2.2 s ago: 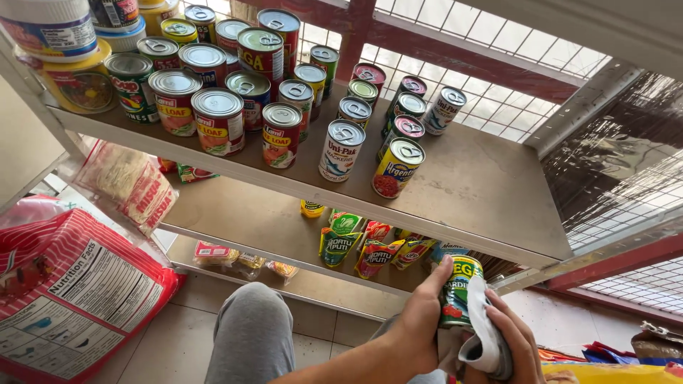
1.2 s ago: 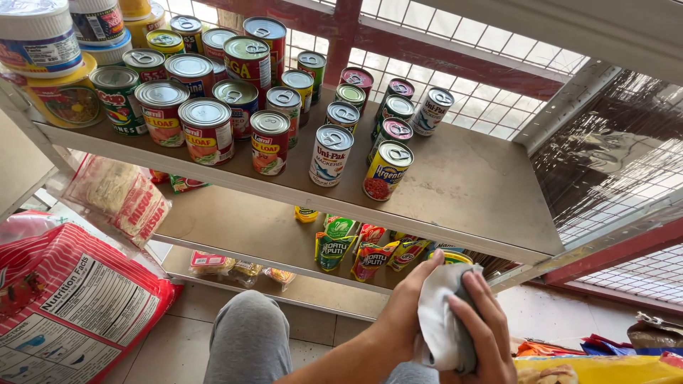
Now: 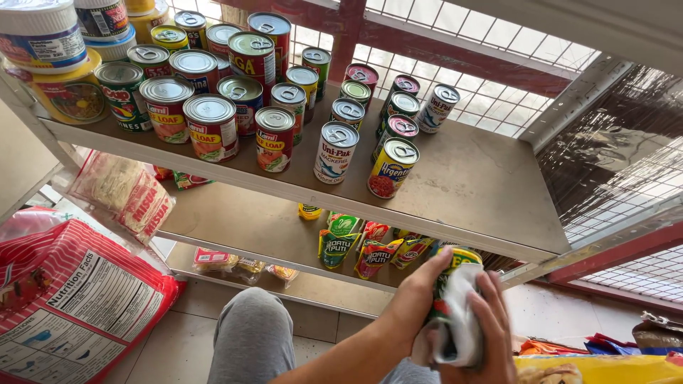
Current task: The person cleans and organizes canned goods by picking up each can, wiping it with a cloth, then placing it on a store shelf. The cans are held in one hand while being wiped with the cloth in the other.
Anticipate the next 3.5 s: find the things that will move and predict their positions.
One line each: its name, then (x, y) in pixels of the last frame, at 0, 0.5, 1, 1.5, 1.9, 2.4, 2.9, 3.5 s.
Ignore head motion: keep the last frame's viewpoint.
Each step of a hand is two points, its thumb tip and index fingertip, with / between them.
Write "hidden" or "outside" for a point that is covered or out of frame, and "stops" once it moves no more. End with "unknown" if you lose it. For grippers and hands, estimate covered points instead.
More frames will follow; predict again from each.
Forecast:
green Mega sardines can: (452, 279) (472, 300) (477, 327) (455, 311) (450, 309) (451, 309) (462, 315) (450, 319)
grey wiping cloth: (457, 320) (492, 326) (527, 331) (499, 345) (497, 345) (502, 339) (521, 337) (500, 345)
left hand: (442, 247)/(466, 261) (461, 262)/(479, 276) (511, 366)/(502, 315) (473, 351)/(475, 295) (467, 347)/(473, 294) (473, 348)/(475, 296) (479, 353)/(481, 301) (464, 353)/(473, 307)

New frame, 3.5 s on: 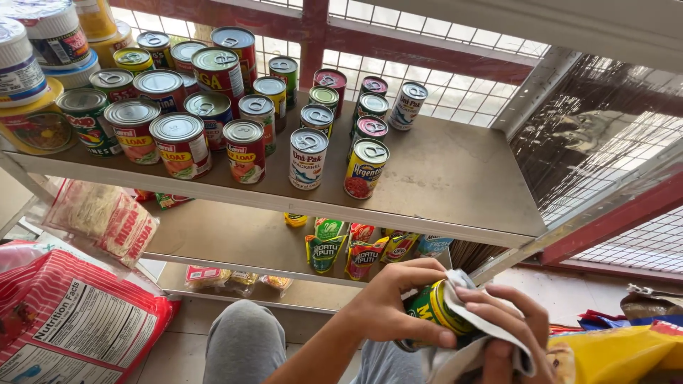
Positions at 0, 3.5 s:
green Mega sardines can: (432, 313) (440, 137)
grey wiping cloth: (480, 333) (383, 331)
left hand: (447, 344)/(455, 298) (447, 129)/(446, 110)
right hand: (510, 343)/(482, 299) (384, 335)/(385, 321)

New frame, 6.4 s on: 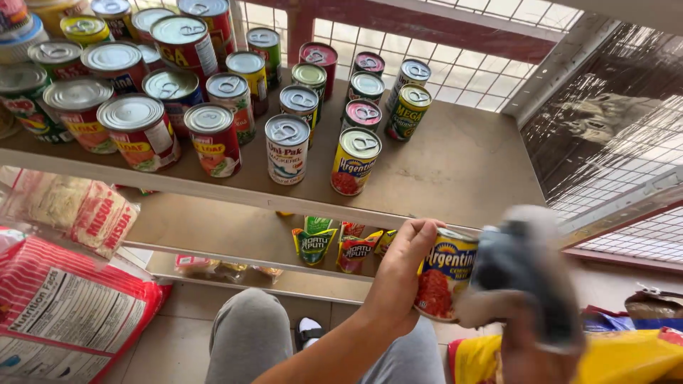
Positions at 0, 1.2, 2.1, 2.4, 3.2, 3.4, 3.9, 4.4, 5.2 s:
yellow Argentina corned beef can: (446, 275) (433, 280) (430, 269) (435, 275) (443, 286) (444, 286) (445, 286) (445, 286) (442, 278)
grey wiping cloth: (520, 275) (484, 325) (477, 353) (494, 291) (472, 327) (475, 327) (478, 327) (481, 326) (479, 341)
left hand: (424, 224)/(443, 228) (406, 231)/(441, 245) (397, 225)/(441, 235) (402, 230)/(445, 239) (408, 239)/(449, 249) (408, 239)/(449, 249) (408, 241)/(449, 251) (406, 243)/(447, 249) (403, 241)/(442, 248)
right hand: (477, 339)/(469, 304) (490, 326)/(507, 292) (475, 349)/(484, 325) (500, 304)/(515, 276) (456, 347)/(473, 314) (450, 350)/(472, 316) (452, 352)/(476, 317) (453, 349)/(483, 305) (476, 327)/(483, 313)

